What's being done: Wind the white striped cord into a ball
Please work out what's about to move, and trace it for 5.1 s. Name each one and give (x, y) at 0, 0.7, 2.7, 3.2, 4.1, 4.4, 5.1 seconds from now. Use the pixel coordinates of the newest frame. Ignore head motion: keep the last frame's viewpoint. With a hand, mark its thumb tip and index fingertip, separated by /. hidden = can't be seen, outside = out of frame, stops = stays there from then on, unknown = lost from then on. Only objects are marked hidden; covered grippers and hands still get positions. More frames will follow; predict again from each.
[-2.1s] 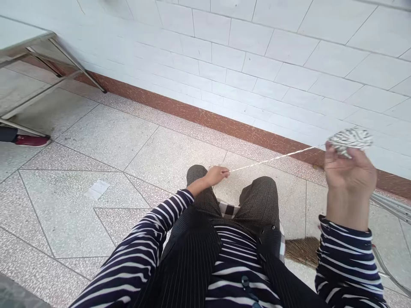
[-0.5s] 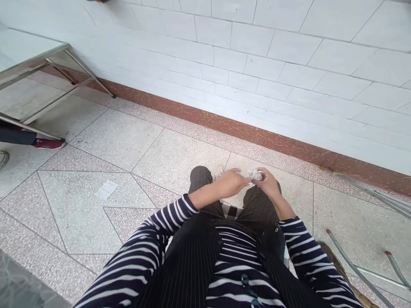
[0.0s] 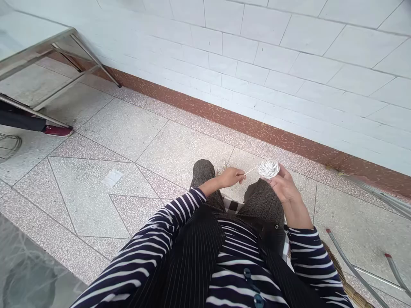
ball of white striped cord: (268, 169) (254, 183) (374, 161) (295, 150) (250, 181) (255, 175) (262, 173)
left hand: (245, 178)/(240, 184) (247, 175)/(243, 181) (232, 156)/(237, 155) (265, 172)/(260, 183) (249, 169)/(246, 174) (243, 177)/(239, 183) (252, 179)/(250, 184)
right hand: (267, 174)/(270, 164) (254, 189)/(253, 179) (361, 173)/(373, 145) (289, 160)/(297, 145) (250, 188)/(251, 176) (254, 182)/(256, 169) (255, 179)/(260, 166)

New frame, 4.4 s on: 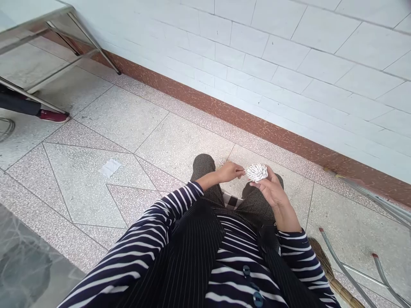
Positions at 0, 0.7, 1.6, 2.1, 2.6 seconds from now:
left hand: (245, 174)/(240, 179) (254, 176)/(251, 180) (250, 163)/(246, 167) (246, 182)/(240, 185) unknown
right hand: (256, 179)/(259, 165) (257, 176)/(262, 163) (253, 174)/(259, 170) (257, 169)/(264, 163) (260, 187)/(262, 171)

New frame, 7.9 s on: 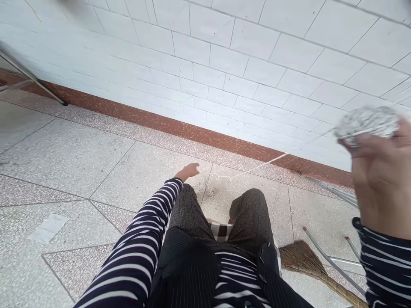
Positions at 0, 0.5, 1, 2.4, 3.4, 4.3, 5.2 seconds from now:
ball of white striped cord: (367, 124) (293, 127) (346, 136) (237, 189) (239, 205) (268, 170) (263, 191)
left hand: (204, 168)/(202, 164) (255, 172)/(256, 174) (206, 173)/(205, 178) (237, 187)/(234, 190) (238, 193)/(236, 198) (235, 200)/(235, 204) (231, 195)/(230, 197)
right hand: (334, 139)/(359, 114) (288, 135)/(298, 120) (338, 140)/(355, 139) (235, 194)/(234, 181) (243, 206)/(237, 197) (267, 175)/(272, 167) (270, 195)/(255, 179)

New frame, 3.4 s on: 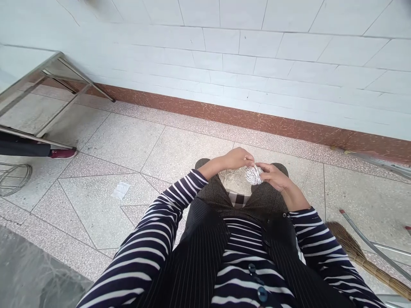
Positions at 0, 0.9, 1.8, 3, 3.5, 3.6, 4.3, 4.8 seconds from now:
ball of white striped cord: (254, 175) (287, 137) (281, 160) (328, 133) (312, 127) (309, 126) (289, 120) outside
left hand: (253, 163)/(252, 168) (250, 170)/(250, 174) (246, 166)/(245, 168) (247, 165)/(245, 170) (220, 151)/(220, 155) unknown
right hand: (258, 176)/(253, 168) (285, 142)/(292, 134) (286, 162)/(271, 147) (333, 145)/(337, 113) unknown

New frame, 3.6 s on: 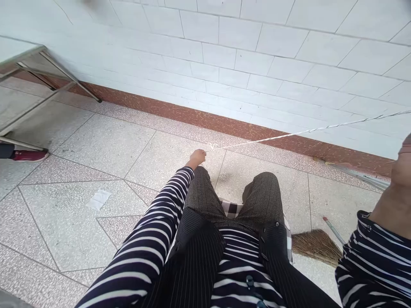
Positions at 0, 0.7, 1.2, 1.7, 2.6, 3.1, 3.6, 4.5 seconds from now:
ball of white striped cord: (298, 140) (281, 133) (383, 100) (297, 129) (297, 132) (311, 129) (315, 126) outside

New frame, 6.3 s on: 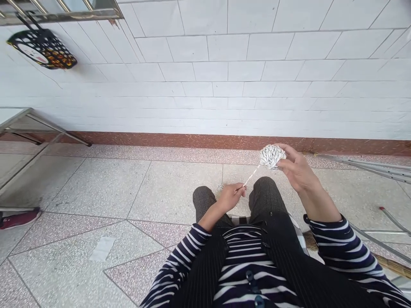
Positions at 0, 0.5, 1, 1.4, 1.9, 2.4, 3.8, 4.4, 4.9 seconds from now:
ball of white striped cord: (272, 156) (254, 168) (255, 188) (267, 176) (270, 165) (299, 154) (376, 118) (308, 119) (272, 124)
left hand: (245, 188)/(245, 197) (243, 181)/(241, 191) (244, 176)/(243, 182) (239, 177)/(241, 178) (234, 184)/(236, 178) (238, 185)/(238, 190) (196, 172)/(200, 176) (218, 174)/(220, 170) (242, 162)/(239, 152)
right hand: (273, 163)/(274, 148) (251, 173)/(254, 162) (260, 192)/(250, 177) (271, 183)/(260, 163) (273, 172)/(264, 153) unknown

